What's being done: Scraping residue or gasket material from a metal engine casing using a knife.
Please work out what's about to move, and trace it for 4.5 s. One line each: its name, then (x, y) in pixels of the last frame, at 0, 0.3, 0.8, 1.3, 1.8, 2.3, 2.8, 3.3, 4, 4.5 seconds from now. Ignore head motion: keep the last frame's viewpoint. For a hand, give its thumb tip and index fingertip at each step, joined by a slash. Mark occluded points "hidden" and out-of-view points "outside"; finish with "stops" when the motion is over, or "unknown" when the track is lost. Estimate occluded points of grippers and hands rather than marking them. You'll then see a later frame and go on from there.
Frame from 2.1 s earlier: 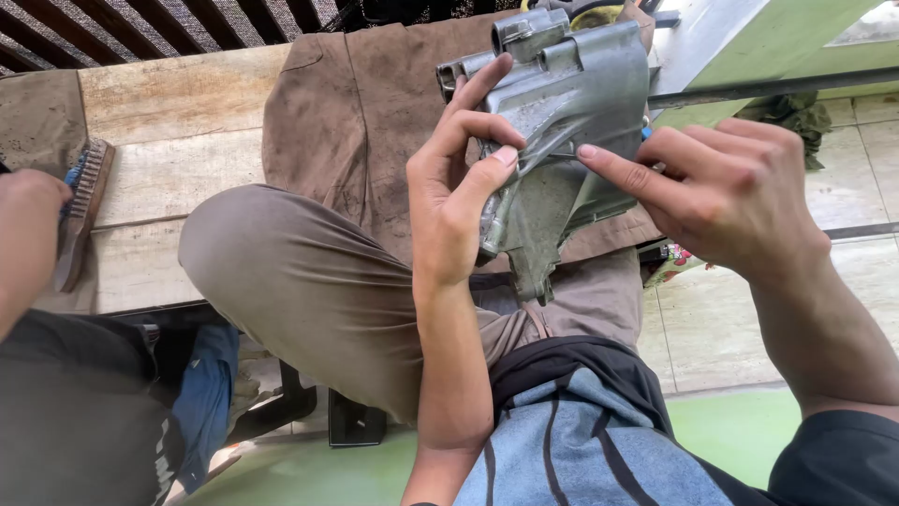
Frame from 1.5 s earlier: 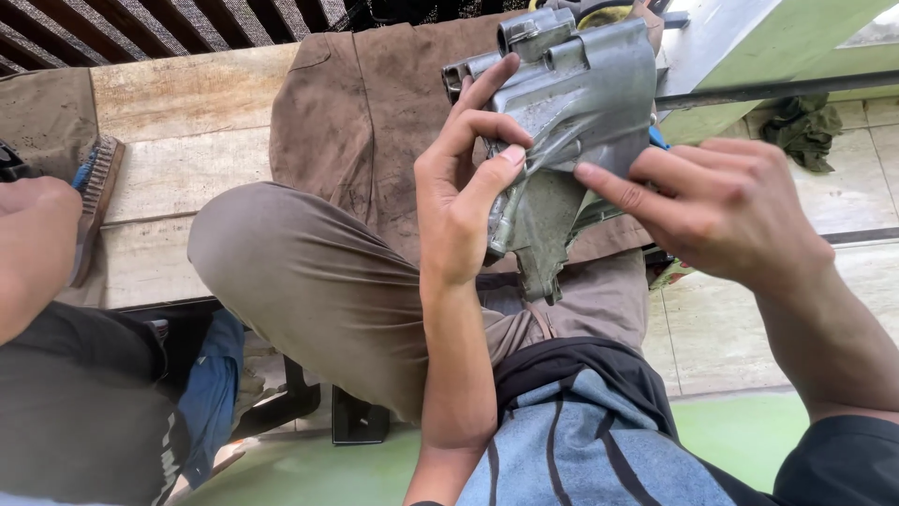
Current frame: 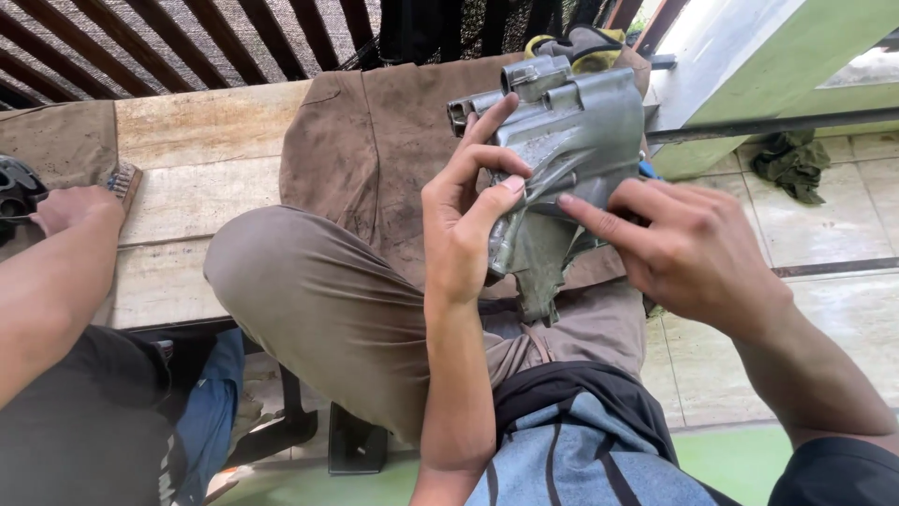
small bare metal blade: (579, 212) (576, 213) (576, 208) (573, 208) (584, 201) (585, 195) (585, 194) (586, 190) (586, 192) (583, 199)
right hand: (619, 228)/(562, 200) (609, 222)/(560, 200) (616, 221)/(562, 194) (611, 218)/(561, 194) (614, 200)/(570, 190) (622, 194)/(573, 181) (622, 202)/(571, 180) (619, 192)/(575, 180) (609, 191)/(576, 183) (601, 196)/(574, 184)

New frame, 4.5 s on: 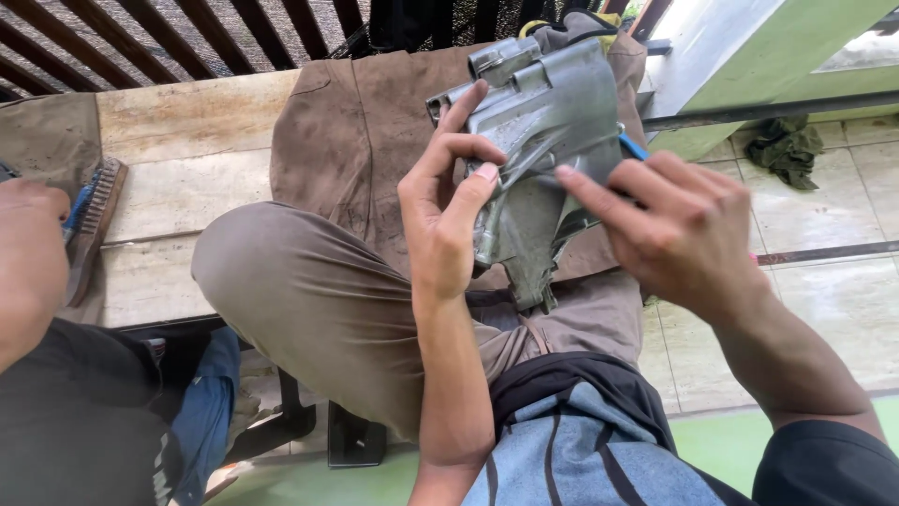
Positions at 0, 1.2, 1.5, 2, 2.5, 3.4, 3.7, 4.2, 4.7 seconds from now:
orange-handled knife: hidden hidden hidden hidden hidden hidden hidden (775, 119) (707, 147)
small bare metal blade: hidden hidden hidden hidden hidden (656, 208) (666, 181) stops
right hand: (594, 183)/(566, 171) (602, 197)/(566, 179) (598, 198)/(562, 168) (594, 199)/(552, 177) (598, 204)/(550, 174) (614, 219)/(633, 201) (609, 215)/(614, 190) (830, 130)/(852, 126) (787, 138)/(843, 137)

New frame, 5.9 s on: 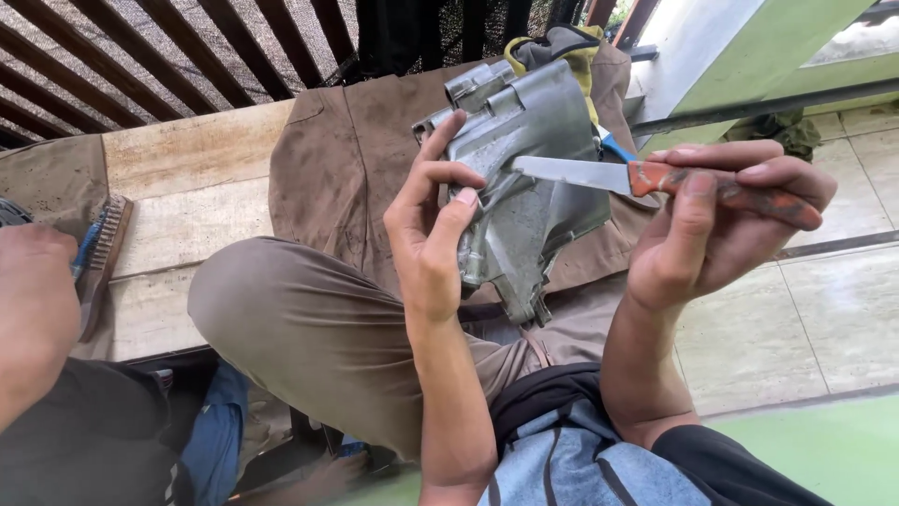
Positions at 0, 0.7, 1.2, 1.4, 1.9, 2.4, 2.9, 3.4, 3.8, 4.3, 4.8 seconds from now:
orange-handled knife: (646, 179) (663, 187) (613, 218) (644, 206) (635, 212) (637, 220) (653, 201) (630, 208) (622, 206) (646, 190) (611, 197)
right hand: (711, 177)/(761, 172) (731, 215)/(766, 229) (639, 242)/(690, 256) (681, 226)/(718, 253) (700, 239)/(728, 246) (700, 231)/(731, 246) (721, 200)/(767, 216) (691, 212)/(720, 229) (657, 211)/(714, 231) (695, 191)/(744, 210) (657, 206)/(694, 226)

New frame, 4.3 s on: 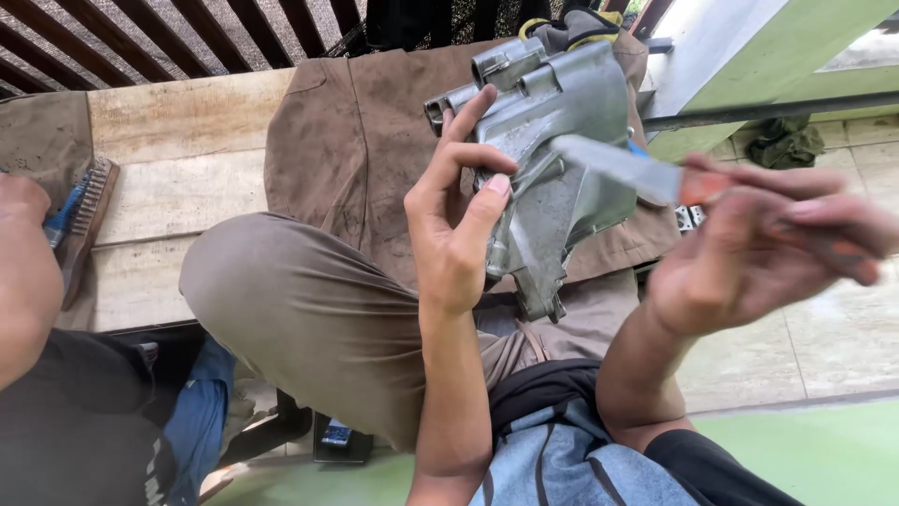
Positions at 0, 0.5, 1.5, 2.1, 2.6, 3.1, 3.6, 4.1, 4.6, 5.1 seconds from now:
orange-handled knife: (695, 188) (660, 194) (682, 200) (688, 189) (716, 191) (682, 198) (684, 196) (719, 188) (706, 197) (699, 197)
right hand: (751, 193)/(810, 218) (712, 207)/(754, 232) (725, 204)/(779, 225) (739, 187)/(789, 208) (778, 199)/(820, 225) (727, 206)/(806, 208) (728, 212)/(789, 214) (774, 192)/(837, 216) (756, 201)/(815, 219) (748, 200)/(809, 215)

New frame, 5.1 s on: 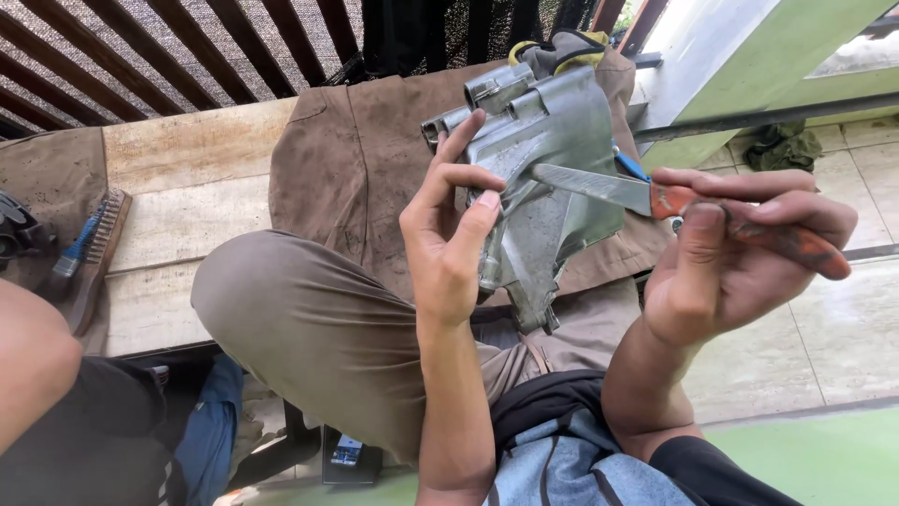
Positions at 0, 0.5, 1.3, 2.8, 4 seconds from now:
orange-handled knife: (667, 202) (669, 192) (681, 189) (681, 204) (659, 214)
right hand: (712, 204)/(769, 216) (714, 191)/(768, 199) (738, 185)/(781, 206) (719, 206)/(773, 225) (703, 218)/(747, 225)

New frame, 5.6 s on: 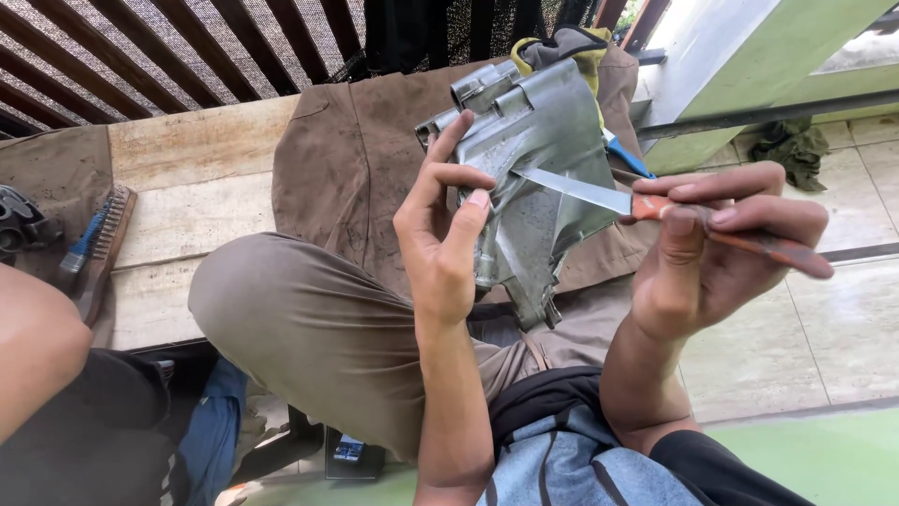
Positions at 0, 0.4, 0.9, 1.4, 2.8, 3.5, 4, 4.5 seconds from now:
silver metal engine casing: (534, 176) (542, 170) (543, 173) (492, 160) (522, 170) (523, 164) (519, 162) (522, 170)
orange-handled knife: (648, 207) (769, 202) hidden hidden (686, 162) (668, 169) (666, 162) (670, 179)
left hand: (482, 205)/(493, 195) (482, 207)/(493, 198) (491, 200)/(503, 191) (440, 176)/(445, 167) (464, 192)/(476, 182) (457, 192)/(469, 181) (456, 191)/(465, 181) (462, 196)/(473, 187)
right hand: (690, 209)/(732, 214) (832, 254)/(880, 253) unknown

